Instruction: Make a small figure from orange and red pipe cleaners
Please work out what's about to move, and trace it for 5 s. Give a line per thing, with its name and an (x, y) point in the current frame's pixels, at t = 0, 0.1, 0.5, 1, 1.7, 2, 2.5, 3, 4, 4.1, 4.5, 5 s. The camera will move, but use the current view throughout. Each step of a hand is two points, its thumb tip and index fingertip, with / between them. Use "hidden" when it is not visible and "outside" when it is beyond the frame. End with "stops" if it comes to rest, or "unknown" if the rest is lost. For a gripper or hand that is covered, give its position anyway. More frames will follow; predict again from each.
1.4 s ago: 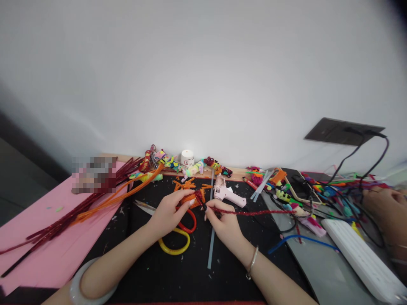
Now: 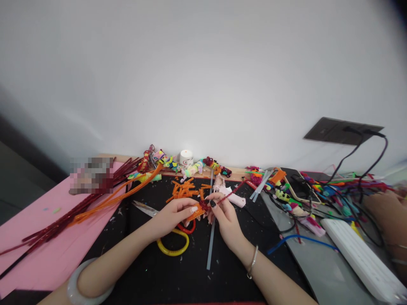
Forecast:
left hand: (198, 208)/(202, 210) (199, 209)/(202, 212) (199, 209)/(202, 213) (199, 210)/(199, 216) (195, 203)/(190, 211) (195, 201)/(189, 211) (196, 206)/(190, 215) stops
right hand: (212, 203)/(208, 200) (212, 202)/(208, 200) (212, 200)/(207, 200) (210, 203)/(205, 203) (202, 215)/(204, 205) (201, 216)/(203, 205) (198, 216)/(204, 209) stops

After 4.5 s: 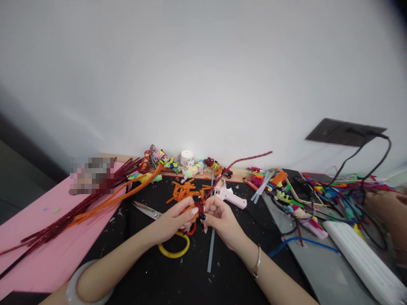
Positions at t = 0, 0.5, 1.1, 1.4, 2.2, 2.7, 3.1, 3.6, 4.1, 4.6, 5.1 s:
orange pipe cleaner figure with long red stem: (198, 210) (198, 210) (195, 209) (195, 209) (192, 203) (196, 210) stops
right hand: (201, 217)/(206, 211) (201, 216)/(207, 211) (199, 216)/(205, 211) (199, 216)/(205, 212) (206, 205)/(207, 211) (201, 217)/(197, 206) (198, 217)/(197, 210) (199, 217)/(197, 209) (199, 216)/(199, 211) stops

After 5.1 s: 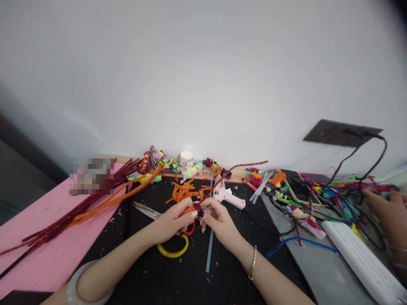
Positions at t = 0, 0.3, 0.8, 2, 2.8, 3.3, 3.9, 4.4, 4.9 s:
orange pipe cleaner figure with long red stem: (195, 209) (195, 209) (195, 208) (192, 205) (179, 194) (180, 195) (182, 196) (181, 195) (184, 197)
pale pink hot glue gun: (223, 194) (223, 194) (223, 194) (223, 194) (220, 193) (223, 186) (218, 196) (214, 202) (213, 202)
left hand: (197, 211)/(191, 217) (196, 210)/(192, 215) (196, 208)/(191, 214) (194, 210)/(196, 203) (186, 193)/(186, 187) unknown
right hand: (200, 214)/(199, 209) (198, 216)/(196, 208) (200, 216)/(195, 203) (212, 200)/(211, 204) (228, 202)/(224, 184) (230, 198)/(228, 183) (214, 204)/(210, 199) (208, 210)/(202, 205) (207, 209)/(201, 203)

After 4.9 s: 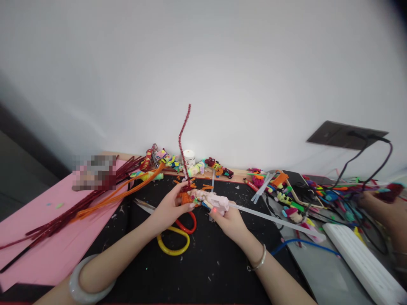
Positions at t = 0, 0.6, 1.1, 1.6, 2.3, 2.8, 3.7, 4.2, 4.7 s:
orange pipe cleaner figure with long red stem: (186, 196) (186, 195) (185, 194) (182, 190) (185, 194) (194, 206) (198, 204) (199, 205) (200, 209)
pale pink hot glue gun: (216, 201) (216, 199) (216, 199) (219, 196) (219, 192) stops
left hand: (196, 204)/(192, 183) (196, 203)/(191, 181) (195, 200)/(190, 181) (192, 195)/(186, 177) (191, 197)/(187, 178) (197, 211)/(203, 199) (200, 207)/(202, 192) (199, 207)/(202, 195) (200, 208)/(202, 196)
right hand: (209, 208)/(202, 202) (211, 208)/(204, 200) (212, 207)/(205, 199) (215, 202)/(212, 199) (222, 201)/(224, 183) (211, 206)/(208, 208) (212, 202)/(214, 202) stops

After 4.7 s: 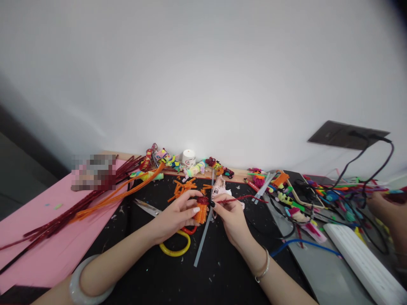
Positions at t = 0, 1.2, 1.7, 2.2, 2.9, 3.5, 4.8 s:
orange pipe cleaner figure with long red stem: (201, 209) (197, 205) (193, 201) (192, 198) (190, 198) stops
pale pink hot glue gun: (221, 191) (221, 191) (221, 191) (221, 192) (221, 200) stops
left hand: (201, 208)/(203, 197) (198, 205)/(200, 199) (192, 197)/(194, 193) (190, 191)/(189, 187) (190, 190)/(188, 185) stops
right hand: (212, 203)/(214, 203) (211, 206)/(212, 209) (211, 209)/(206, 201) (227, 202)/(228, 187) (213, 208)/(212, 208) (214, 209)/(216, 213) (215, 207)/(218, 215)

